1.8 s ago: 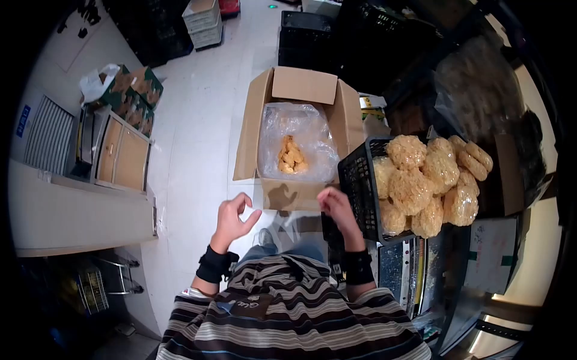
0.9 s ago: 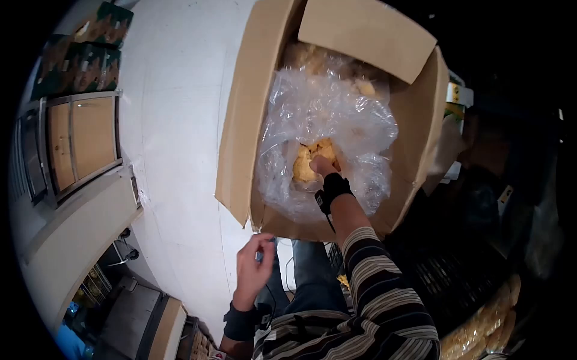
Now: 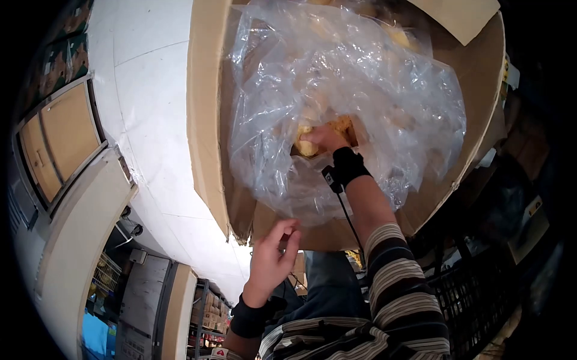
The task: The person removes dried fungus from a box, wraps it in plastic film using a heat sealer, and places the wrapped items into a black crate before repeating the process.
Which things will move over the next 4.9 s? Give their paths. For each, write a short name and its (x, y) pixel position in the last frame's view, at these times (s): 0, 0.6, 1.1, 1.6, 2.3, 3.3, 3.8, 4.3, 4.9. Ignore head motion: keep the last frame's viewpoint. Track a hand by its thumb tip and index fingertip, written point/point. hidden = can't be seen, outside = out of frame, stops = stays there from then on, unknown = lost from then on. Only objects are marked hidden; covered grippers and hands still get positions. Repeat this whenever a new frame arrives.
round pale yellow dried fungus: hidden hidden (324, 135) (326, 161) (294, 211) (297, 211) (287, 228) (240, 316) hidden
round orange-yellow dried fungus: hidden hidden hidden hidden hidden (323, 144) (318, 137) (321, 271) outside
left hand: (303, 231)/(303, 221) (298, 227)/(296, 216) (294, 224)/(293, 212) (301, 177)/(291, 169) (294, 217)/(280, 205) (297, 221)/(282, 207) (285, 239)/(269, 219) (235, 323)/(227, 303) outside
right hand: (306, 137)/(312, 127) (326, 127)/(330, 126) (332, 130)/(339, 120) (353, 147)/(339, 139) (324, 130)/(325, 128) (324, 145)/(323, 137) (335, 139)/(327, 121) (334, 284)/(363, 296) outside

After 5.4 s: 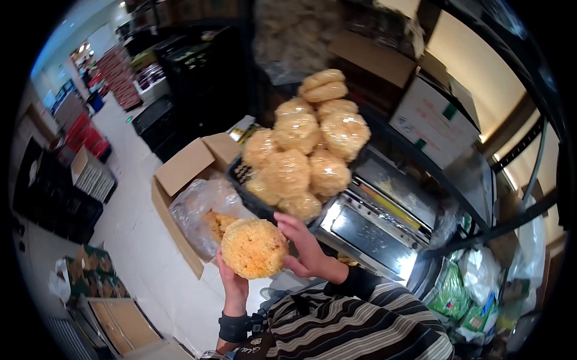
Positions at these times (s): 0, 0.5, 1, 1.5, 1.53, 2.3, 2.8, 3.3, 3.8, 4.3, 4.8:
round orange-yellow dried fungus: (254, 247) (366, 207) (396, 185) stops
clear plastic wrapping film: hidden hidden hidden hidden hidden (376, 223) (381, 223) (391, 218) (420, 185) (415, 163) (397, 180)
left hand: (230, 263)/(231, 238) (372, 202)/(361, 193) (402, 174)/(396, 175) (398, 171)/(394, 172) (399, 172)/(395, 172) (359, 200)/(353, 201) (362, 197)/(361, 203) (367, 192)/(368, 193) (392, 151)/(396, 155) (408, 135)/(407, 138) (396, 158)/(393, 160)
right hand: (284, 255)/(279, 226) (399, 202)/(398, 183) (418, 180)/(420, 174) (412, 182)/(416, 181) (412, 182)/(416, 181) (407, 235)/(401, 242) (412, 231)/(406, 235) (423, 223)/(424, 231) (453, 201)/(445, 204) (435, 166)/(430, 162) (417, 173)/(411, 171)

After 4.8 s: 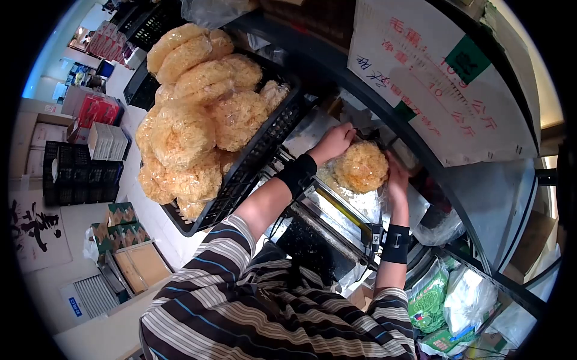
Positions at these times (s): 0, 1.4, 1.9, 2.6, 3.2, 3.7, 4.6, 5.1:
round orange-yellow dried fungus: (362, 166) (354, 181) (332, 189) (305, 232) (296, 247) (302, 231) (291, 245) (296, 239)
clear plastic wrapping film: (358, 162) (353, 181) (329, 192) (293, 246) (292, 255) (302, 233) (299, 246) (300, 242)
left hand: (358, 128)/(354, 129) (344, 194)/(353, 151) (322, 206)/(323, 159) (284, 267)/(277, 213) (276, 274)/(287, 235) (259, 207)/(270, 211) (289, 264)/(275, 242) (289, 253)/(279, 235)
right hand: (397, 156)/(390, 150) (379, 166)/(376, 162) (344, 205)/(355, 171) (301, 276)/(323, 227) (293, 274)/(315, 240) (312, 243)/(320, 224) (299, 263)/(314, 239) (310, 238)/(315, 229)

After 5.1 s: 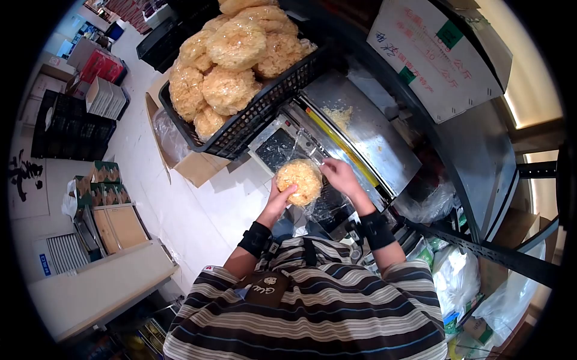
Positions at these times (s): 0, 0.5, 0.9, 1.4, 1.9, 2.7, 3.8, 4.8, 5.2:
round orange-yellow dried fungus: (299, 182) (302, 184) (300, 183) (301, 185) (300, 182) (305, 190) (304, 180) (367, 129) (375, 128)
clear plastic wrapping film: (308, 175) (305, 176) (302, 177) (305, 174) (305, 170) (308, 177) (313, 176) (357, 143) (366, 151)
left hand: (298, 183)/(287, 169) (303, 188)/(288, 169) (301, 185)/(287, 170) (304, 190)/(287, 170) (303, 189)/(288, 170) (306, 205)/(287, 168) (300, 191)/(290, 158) (362, 125)/(373, 126) (383, 126)/(375, 122)
right hand: (322, 164)/(326, 162) (302, 152)/(304, 155) (301, 148)/(304, 148) (301, 153)/(306, 154) (311, 173)/(318, 158) (316, 168)/(314, 165) (339, 168)/(339, 172) (343, 145)/(345, 140) (362, 131)/(362, 130)

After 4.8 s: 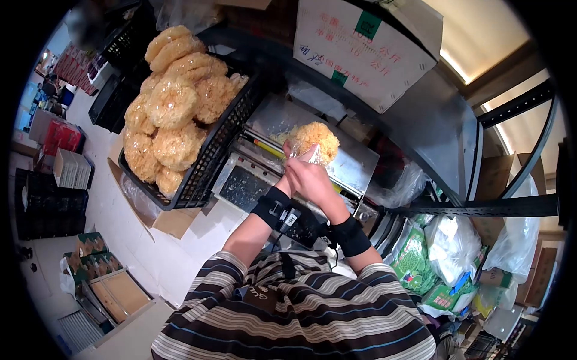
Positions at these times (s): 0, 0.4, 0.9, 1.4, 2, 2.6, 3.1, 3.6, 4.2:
clear plastic wrapping film: (305, 164) (316, 167) (304, 163) (278, 204) (265, 235) (235, 238) (218, 237) (225, 240) (316, 160)
left hand: (308, 142)/(320, 139) (328, 137)/(322, 133) (311, 152)/(303, 140) (240, 210)/(252, 169) (230, 237)/(229, 234) (185, 249)/(184, 250) (168, 248)/(167, 248) (165, 247)/(165, 247) (213, 101)/(222, 94)
right hand: (292, 170)/(292, 165) (307, 150)/(307, 149) (304, 157)/(301, 154) (269, 240)/(263, 238) (255, 277)/(249, 274) (275, 276)/(276, 273) (255, 276)/(247, 271) (253, 294)/(242, 288) (410, 177)/(384, 170)

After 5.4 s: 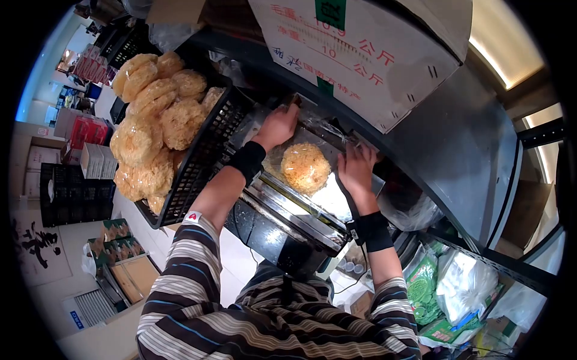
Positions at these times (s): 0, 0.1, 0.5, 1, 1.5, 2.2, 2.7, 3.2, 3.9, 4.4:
clear plastic wrapping film: (311, 151) (311, 152) (309, 152) (304, 163) (301, 163) (302, 166) (301, 168) (319, 167) (313, 160) (311, 161)
left hand: (298, 115)/(298, 110) (296, 116)/(294, 111) (281, 104)/(278, 101) (278, 152)/(272, 158) (268, 137)/(269, 147) (275, 143)/(271, 155) (293, 145)/(295, 129) (316, 167)/(324, 142) (318, 171)/(327, 153) (316, 171)/(325, 153)
right hand: (345, 153)/(353, 139) (349, 154)/(355, 144) (361, 148)/(362, 140) (329, 185)/(327, 193) (349, 184)/(341, 184) (346, 192)/(341, 195) (349, 177)/(361, 160) (343, 139)/(345, 133) (334, 128)/(339, 131) (336, 131)/(340, 131)

